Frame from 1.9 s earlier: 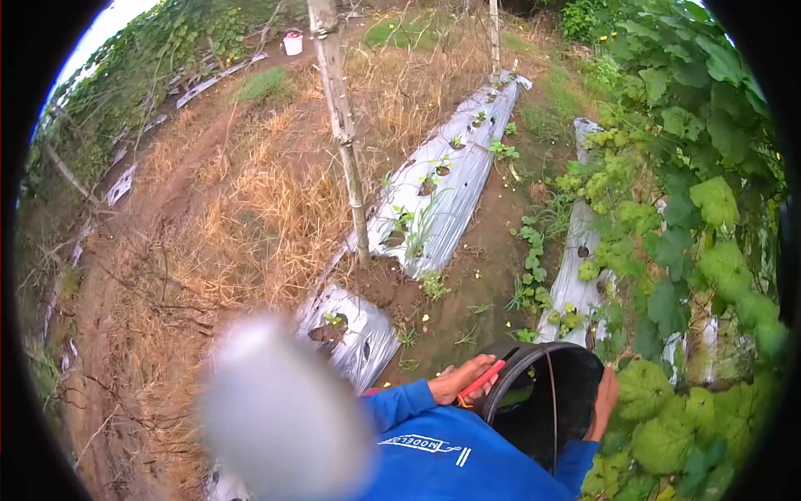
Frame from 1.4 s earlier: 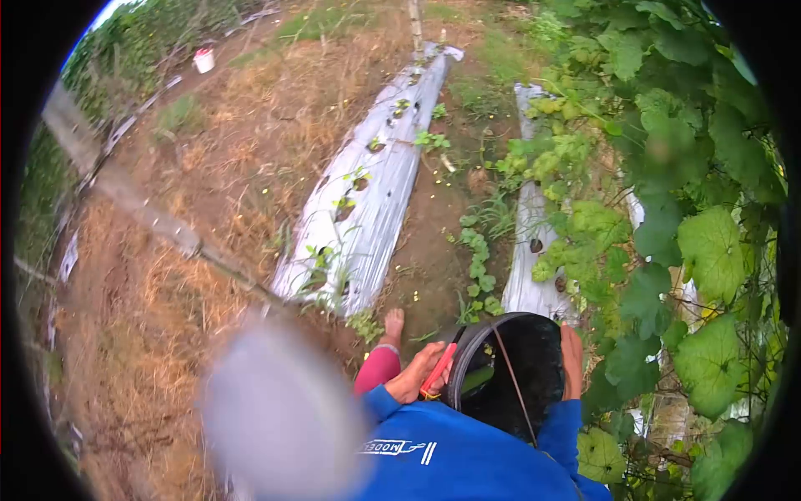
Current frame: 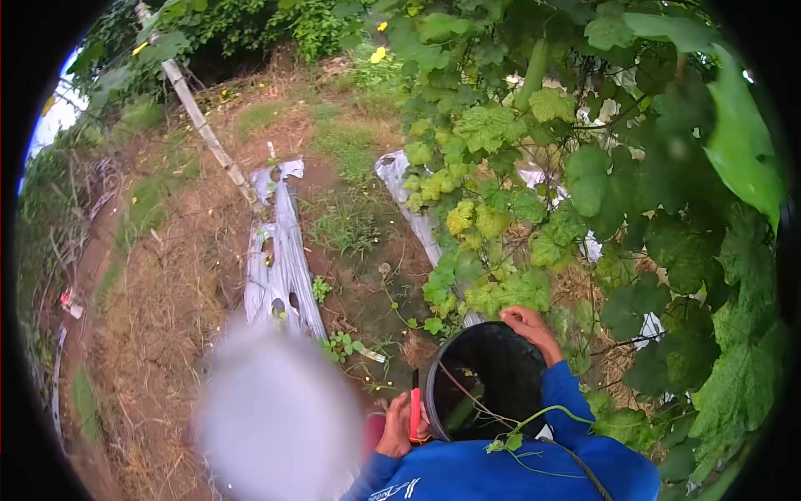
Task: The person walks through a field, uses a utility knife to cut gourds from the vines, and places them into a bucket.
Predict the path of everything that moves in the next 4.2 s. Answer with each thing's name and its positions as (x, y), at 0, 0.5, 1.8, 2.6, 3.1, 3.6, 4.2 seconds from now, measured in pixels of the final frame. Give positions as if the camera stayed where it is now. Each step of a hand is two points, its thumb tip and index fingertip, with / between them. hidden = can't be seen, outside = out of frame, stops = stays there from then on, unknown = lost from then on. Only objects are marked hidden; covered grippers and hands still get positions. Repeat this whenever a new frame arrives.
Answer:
black plastic bucket: (486, 383) (429, 487) stops
red utility knife: (414, 408) (405, 312) (531, 30) (524, 358) outside outside hidden
long green gourd: (534, 73) (534, 73) (531, 67) (577, 420) outside outside outside
left hand: (406, 391)/(429, 407) (401, 296)/(415, 316) (527, 30)/(523, 35) (520, 360)/(515, 366) outside outside unknown
right hand: (509, 312)/(505, 312) (512, 89)/(530, 94) (541, 52)/(521, 66) (571, 427)/(571, 432) outside outside unknown

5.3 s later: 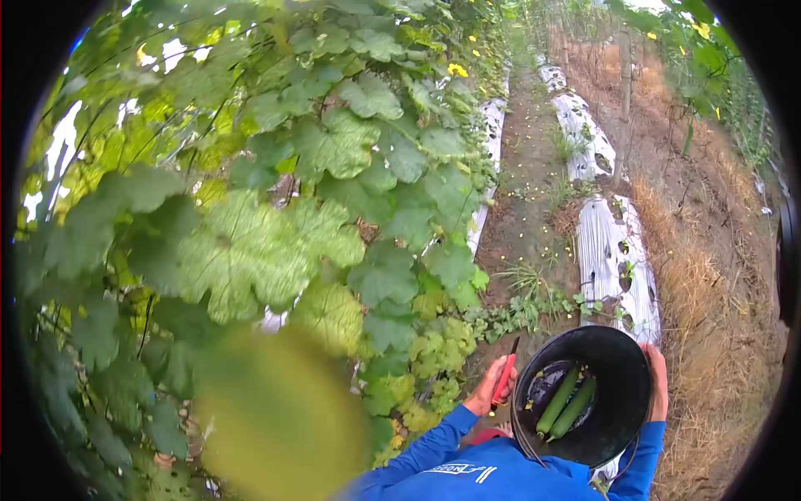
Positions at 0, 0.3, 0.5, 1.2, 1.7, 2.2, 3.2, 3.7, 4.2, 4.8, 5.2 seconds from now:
black plastic bucket: (582, 395) (582, 314) (580, 259) (577, 184) (557, 136) (540, 101) (535, 77) (528, 71) (528, 68) (525, 63) (524, 61)
red utility knife: (504, 373) (513, 285) (514, 250) (518, 184) (511, 122) (507, 111) (513, 80) (506, 77) (508, 79) (502, 58) (495, 39)
left hand: (503, 360)/(514, 378) (511, 270)/(521, 288) (509, 239)/(520, 252) (511, 176)/(521, 181) (508, 118)/(514, 122) (502, 108)/(509, 111) (511, 78)/(515, 81) (505, 76)/(508, 77) (505, 77)/(509, 79) (501, 57)/(503, 59) (497, 40)/(497, 41)
right hand: (643, 348)/(632, 356) (639, 262)/(627, 268) (618, 215)/(610, 221) (599, 154)/(595, 159) (575, 112)/(572, 115) (551, 84)/(548, 87) (542, 65)/(541, 67) (533, 63)/(533, 65) (532, 60)/(532, 62) (529, 55)/(529, 57) (527, 53)/(527, 55)

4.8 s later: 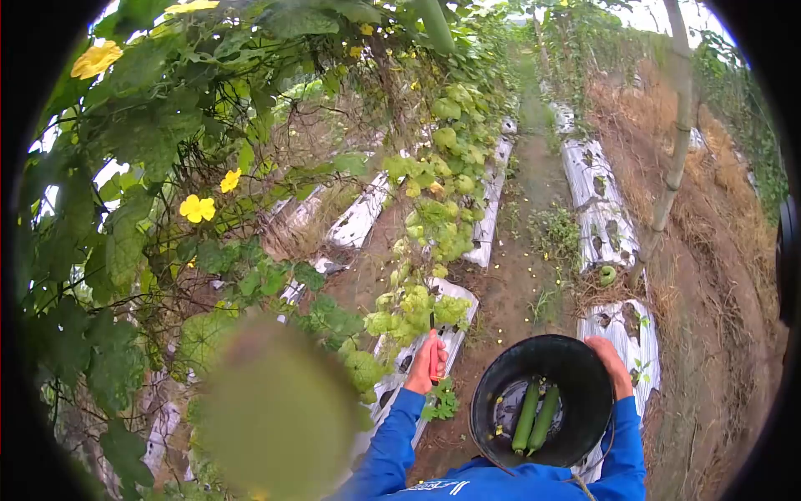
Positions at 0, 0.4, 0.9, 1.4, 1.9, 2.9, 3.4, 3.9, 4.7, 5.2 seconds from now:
black plastic bucket: (542, 402) (554, 308) (602, 269) stops
red utility knife: (433, 351) (436, 186) (410, 38) outside hidden hidden hidden hidden (477, 51) (485, 13)
long green gourd: (434, 23) (434, 23) (434, 23) (449, 18) (477, 15) (601, 220) (617, 263) hidden hidden hidden
left hand: (431, 336)/(440, 347) (443, 189)/(445, 199) (421, 35)/(419, 44) outside/(426, 4) outside (462, 148)/(466, 162) (505, 163)/(510, 175) (492, 122)/(492, 131) (479, 52)/(474, 53) (485, 16)/(481, 17)
right hand: (588, 338)/(584, 346) (581, 253)/(577, 261) (536, 148)/(532, 152) outside/(434, 1) outside (605, 239)/(603, 235) (624, 270)/(625, 272) (633, 218)/(627, 222) (489, 15)/(486, 9) outside

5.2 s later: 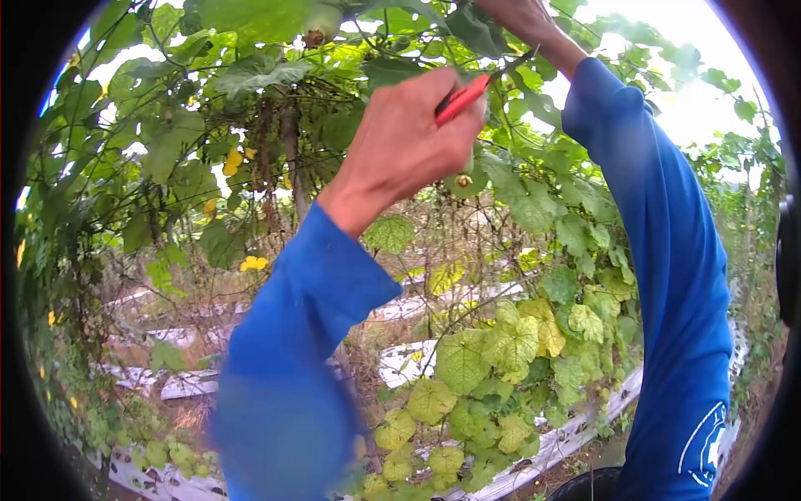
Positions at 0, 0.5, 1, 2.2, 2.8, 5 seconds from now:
left hand: (475, 107)/(443, 117) (469, 19)/(458, 27) (476, 15)/(462, 1) (415, 50)/(411, 34) (400, 63)/(400, 45) unknown
right hand: outside/(482, 2) (454, 2)/(440, 1) (460, 23)/(444, 12) (460, 13)/(479, 21) (493, 37)/(494, 36) unknown

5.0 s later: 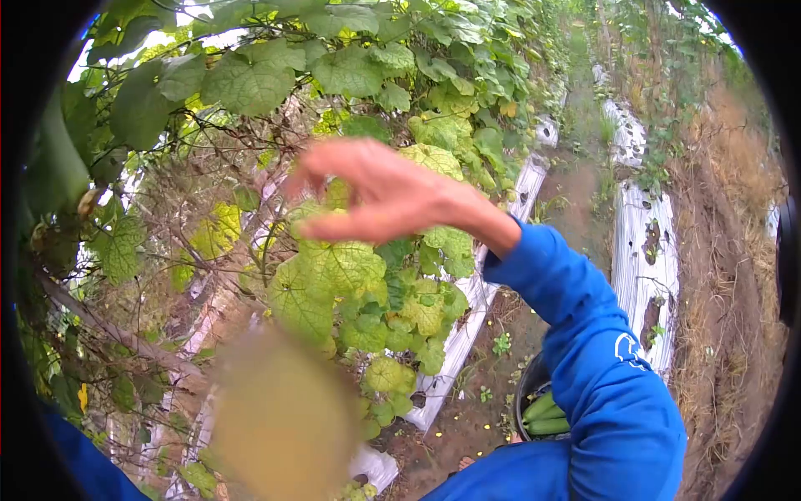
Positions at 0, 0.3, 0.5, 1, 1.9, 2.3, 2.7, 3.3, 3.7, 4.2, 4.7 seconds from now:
black plastic bucket: (542, 401) (542, 401) (542, 401) (641, 318) (629, 168) (614, 128) (599, 96) (606, 91) (606, 85) (597, 68) (598, 70)
red utility knife: hidden hidden (218, 377) (492, 325) (543, 186) (550, 153) (545, 130) (559, 107) (565, 97) (561, 84) (564, 73)

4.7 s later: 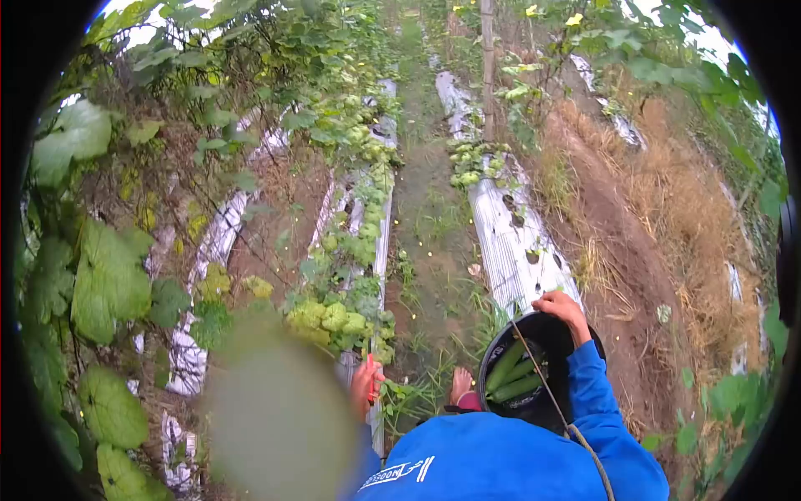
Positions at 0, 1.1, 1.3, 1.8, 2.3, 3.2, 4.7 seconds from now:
black plastic bucket: (536, 371) (417, 80) stops
red utility knife: (370, 369) (319, 114) (305, 39) outside outside hidden (390, 92)
long green gourd: hidden (310, 3) (310, 3) outside outside (454, 96) (454, 95)
left hand: (374, 366)/(378, 366) (321, 113)/(323, 114) (310, 40)/(309, 40) outside outside (328, 65)/(325, 67) (393, 90)/(394, 94)
right hand: (535, 303)/(542, 311) (381, 70)/(380, 70) (340, 15)/(339, 13) outside outside/(310, 2) (451, 92)/(453, 98) (463, 87)/(464, 92)

